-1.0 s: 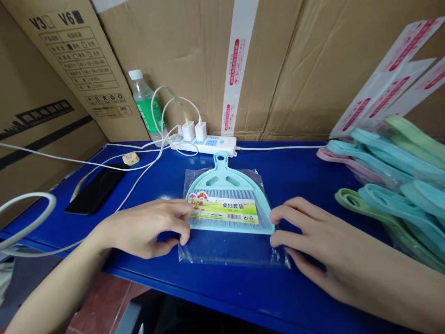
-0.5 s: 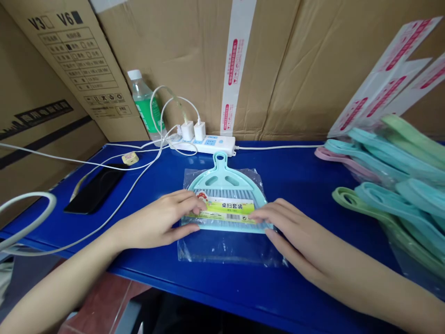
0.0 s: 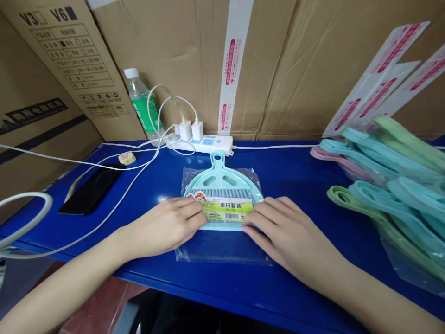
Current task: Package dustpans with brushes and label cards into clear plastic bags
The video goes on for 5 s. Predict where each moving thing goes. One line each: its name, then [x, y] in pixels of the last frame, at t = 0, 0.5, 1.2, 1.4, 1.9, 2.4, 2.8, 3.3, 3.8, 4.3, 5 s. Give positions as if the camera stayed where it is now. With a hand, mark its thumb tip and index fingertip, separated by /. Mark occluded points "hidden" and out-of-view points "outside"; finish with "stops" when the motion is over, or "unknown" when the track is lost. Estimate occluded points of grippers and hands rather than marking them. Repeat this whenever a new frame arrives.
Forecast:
left hand: [205, 223]/[198, 227] [208, 221]/[205, 228] [211, 223]/[206, 229] [209, 220]/[205, 227] [205, 215]/[201, 225] [188, 227]/[193, 232] [186, 231]/[183, 241] [171, 239]/[190, 241] [189, 236]/[188, 240] [194, 210]/[193, 219] [184, 202]/[189, 210]
right hand: [244, 219]/[248, 229] [249, 220]/[238, 224] [251, 217]/[240, 222] [253, 213]/[244, 222] [258, 209]/[246, 212] [265, 219]/[254, 228] [272, 222]/[256, 235] [286, 230]/[254, 227] [266, 216]/[260, 227] [262, 209]/[258, 222] [252, 205]/[261, 216]

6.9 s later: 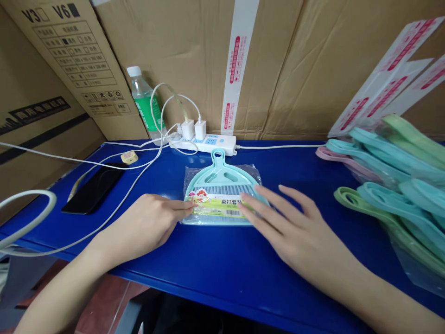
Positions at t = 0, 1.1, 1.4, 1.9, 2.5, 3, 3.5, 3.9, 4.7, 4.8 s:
bagged light blue dustpan and brush set: [222, 195] [223, 195] [229, 197] [229, 194] [230, 196] [249, 195] [278, 185] [302, 177] [322, 184] [322, 184]
left hand: [176, 213]/[193, 215] [195, 229]/[210, 216] [197, 225]/[209, 219] [222, 246]/[228, 218] [189, 233]/[208, 205] [211, 220]/[225, 217] [263, 213]/[260, 215] [305, 214]/[306, 208] [220, 206]/[206, 216] [221, 205]/[207, 215]
right hand: [261, 222]/[236, 209] [256, 242]/[237, 217] [271, 237]/[249, 224] [235, 260]/[224, 214] [261, 239]/[250, 201] [275, 229]/[277, 192] [311, 220]/[287, 196] [342, 230]/[303, 201] [316, 238]/[314, 256] [332, 248]/[312, 254]

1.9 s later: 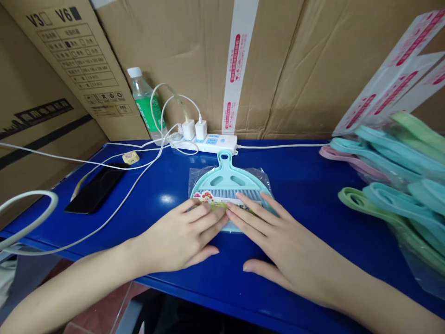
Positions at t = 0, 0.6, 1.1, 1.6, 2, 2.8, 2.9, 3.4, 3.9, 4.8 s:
bagged light blue dustpan and brush set: [229, 195] [230, 197] [249, 196] [279, 186] [304, 177] [325, 185] [325, 185] [336, 187] [289, 197] [189, 176]
stack of bagged blue and green dustpans: [416, 221] [416, 221] [416, 221] [416, 221] [416, 221] [416, 221] [416, 221] [378, 217] [348, 214] [260, 191]
left hand: [221, 248]/[228, 219] [189, 234]/[208, 206] [211, 221]/[225, 218] [264, 214]/[262, 216] [307, 215]/[309, 209] [220, 207]/[206, 217] [221, 206]/[207, 216] [283, 210]/[300, 192] [262, 218]/[276, 218] [174, 196]/[186, 193]
right hand: [235, 261]/[224, 215] [262, 241]/[251, 202] [276, 231]/[278, 193] [313, 222]/[289, 197] [346, 232]/[305, 202] [319, 240]/[317, 259] [335, 251]/[315, 258] unknown

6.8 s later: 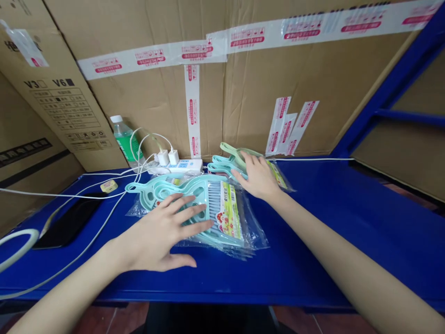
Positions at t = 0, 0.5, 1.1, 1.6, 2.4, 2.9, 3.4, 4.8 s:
left hand: [198, 258]/[212, 224] [202, 262]/[212, 222] [150, 185]/[148, 192] [153, 196]/[152, 199] stops
right hand: [230, 169]/[236, 156] [239, 171]/[237, 160] [238, 194]/[250, 210] [248, 200]/[251, 213] [249, 200]/[253, 214] [231, 202]/[249, 216] [227, 194]/[247, 210] [222, 204]/[241, 212]

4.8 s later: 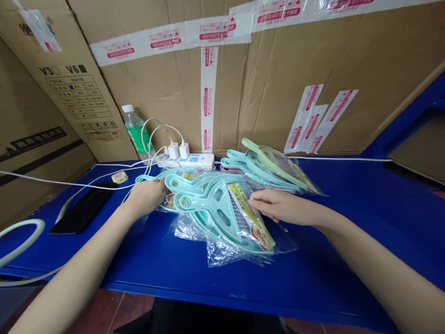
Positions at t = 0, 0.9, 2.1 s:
left hand: [163, 191]/[162, 194] [164, 191]/[161, 195] [121, 230]/[128, 224]
right hand: [239, 202]/[260, 212] [266, 198]/[266, 211] [269, 200]/[268, 213]

